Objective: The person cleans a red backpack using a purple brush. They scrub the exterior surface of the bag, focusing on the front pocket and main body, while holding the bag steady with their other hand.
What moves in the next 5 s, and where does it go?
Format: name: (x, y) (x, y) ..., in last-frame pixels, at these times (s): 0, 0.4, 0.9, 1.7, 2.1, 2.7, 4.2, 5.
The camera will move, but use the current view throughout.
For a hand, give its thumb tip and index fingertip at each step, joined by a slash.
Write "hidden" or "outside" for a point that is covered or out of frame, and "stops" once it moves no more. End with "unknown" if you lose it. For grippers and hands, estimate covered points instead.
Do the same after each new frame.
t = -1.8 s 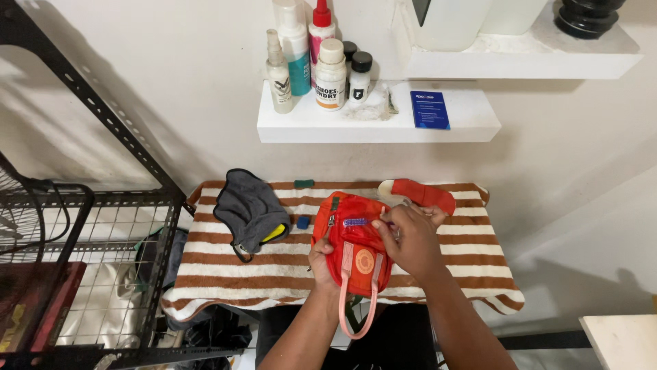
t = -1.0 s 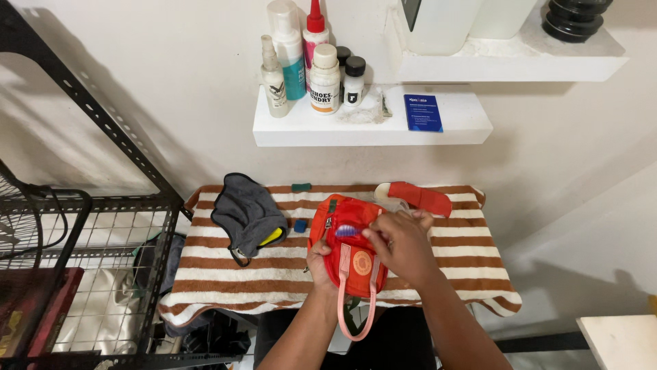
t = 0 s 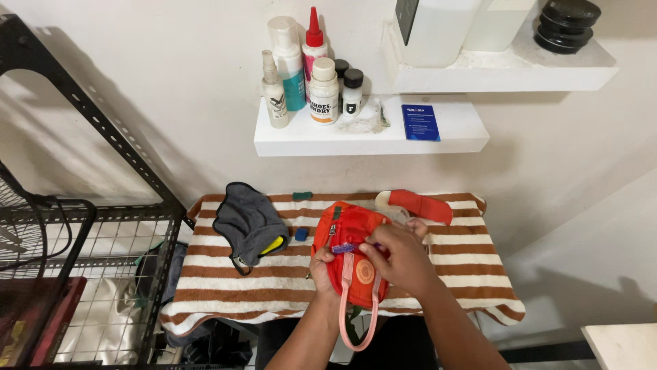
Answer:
small red backpack: (351, 255) (353, 255) (361, 251) (364, 256) (366, 256) (360, 255) (360, 251) (357, 247)
purple toothbrush: (361, 247) (373, 231) (367, 243) (377, 230) (379, 220) (386, 219) (381, 236) (372, 236)
left hand: (339, 264)/(348, 236) (340, 265)/(351, 237) (313, 237)/(350, 222) (315, 245)/(360, 226) (314, 244)/(359, 229) (305, 241)/(352, 228) (372, 258)/(361, 235) (369, 251)/(358, 230)
right hand: (365, 253)/(370, 249) (379, 239)/(384, 237) (370, 249)/(376, 248) (381, 237)/(389, 236) (383, 228)/(390, 229) (389, 226)/(395, 226) (384, 243)/(391, 245) (375, 243)/(382, 243)

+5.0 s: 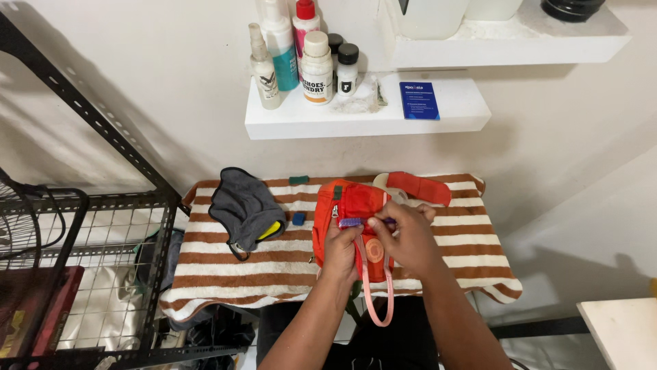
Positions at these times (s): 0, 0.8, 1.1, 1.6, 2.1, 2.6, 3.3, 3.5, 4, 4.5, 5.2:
small red backpack: (353, 232) (353, 235) (352, 235) (353, 238) (352, 238) (355, 239) stops
purple toothbrush: (369, 221) (378, 217) (369, 223) (364, 229) (364, 229) (368, 227) (371, 225) (380, 216) (373, 206) (372, 216) (367, 212)
left hand: (366, 236)/(354, 215) (350, 247)/(352, 218) (344, 247)/(350, 216) (341, 250)/(349, 220) (348, 254)/(355, 223) (344, 252)/(353, 222) (346, 254)/(355, 224) (344, 255)/(356, 222) (346, 259)/(357, 233) (348, 261)/(360, 227) (307, 233)/(357, 212)
right hand: (372, 228)/(379, 228) (379, 222)/(386, 219) (370, 229)/(376, 226) (367, 234)/(372, 232) (367, 235)/(375, 231) (371, 232)/(377, 230) (374, 231)/(380, 229) (382, 222)/(388, 220) (379, 215)/(384, 212) (377, 224)/(385, 224) (371, 220)/(380, 218)

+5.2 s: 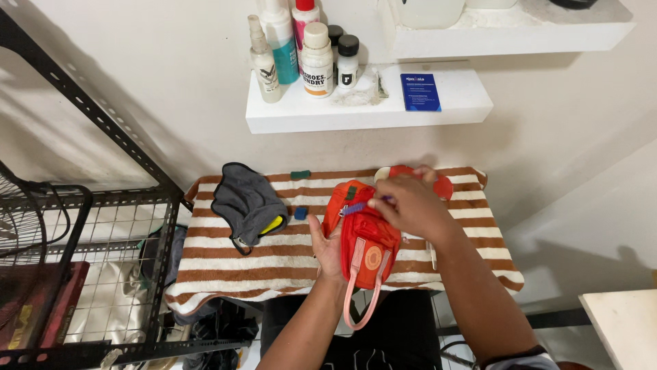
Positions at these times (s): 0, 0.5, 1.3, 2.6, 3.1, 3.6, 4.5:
small red backpack: (362, 233) (363, 231) (356, 222) (357, 225) (359, 227) (364, 235) (361, 235)
purple toothbrush: (371, 203) (369, 208) (359, 238) (369, 221) (373, 214) (384, 211) (373, 208)
left hand: (311, 225)/(360, 204) (315, 218)/(355, 204) (294, 203)/(351, 203) (302, 214)/(345, 197) (305, 214)/(350, 202) (319, 212)/(344, 201) (315, 209)/(352, 209)
right hand: (375, 212)/(383, 209) (375, 216)/(383, 214) (367, 245)/(372, 243) (374, 229)/(382, 225) (376, 220)/(382, 218) (386, 217)/(392, 214) (376, 214)/(384, 214)

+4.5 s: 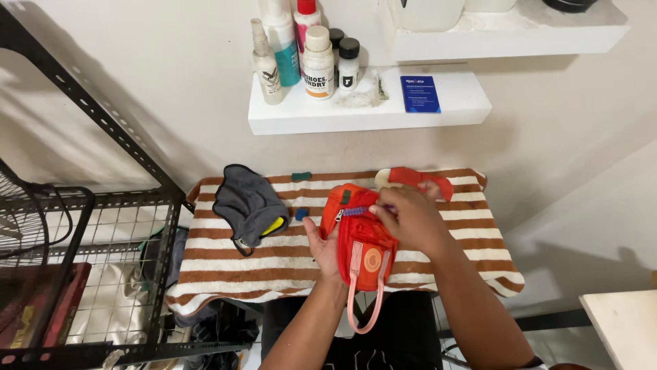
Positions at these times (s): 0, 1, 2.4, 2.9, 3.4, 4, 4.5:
purple toothbrush: (372, 210) (372, 197) (361, 232) (373, 214) (379, 215) (375, 212) (376, 204)
left hand: (314, 211)/(351, 210) (306, 223)/(362, 207) (297, 216)/(351, 204) (302, 215)/(349, 201) (300, 218)/(350, 202) (306, 220)/(356, 213) (310, 218)/(360, 208)
right hand: (375, 216)/(382, 216) (378, 205)/(387, 204) (367, 238)/(371, 237) (379, 221)/(385, 218) (385, 222)/(389, 221) (378, 217)/(384, 215) (378, 212)/(389, 214)

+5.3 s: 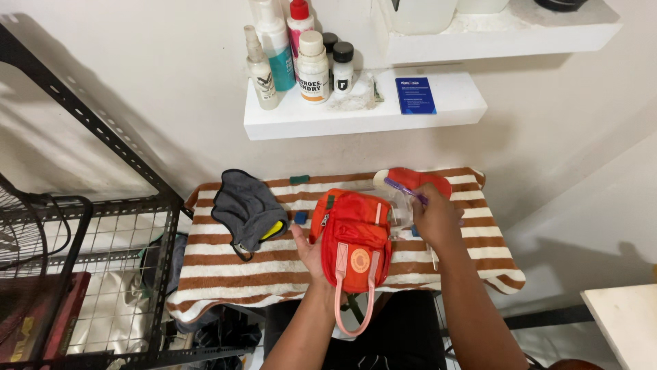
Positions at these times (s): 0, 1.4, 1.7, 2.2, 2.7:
purple toothbrush: (417, 196) (369, 219) (373, 215) stops
left hand: (295, 231)/(336, 214) (344, 225)/(356, 223) (344, 228)/(354, 224) (345, 233)/(351, 225) (345, 237)/(351, 227)
right hand: (414, 207)/(416, 201) (372, 226)/(375, 227) (377, 223)/(380, 225) stops

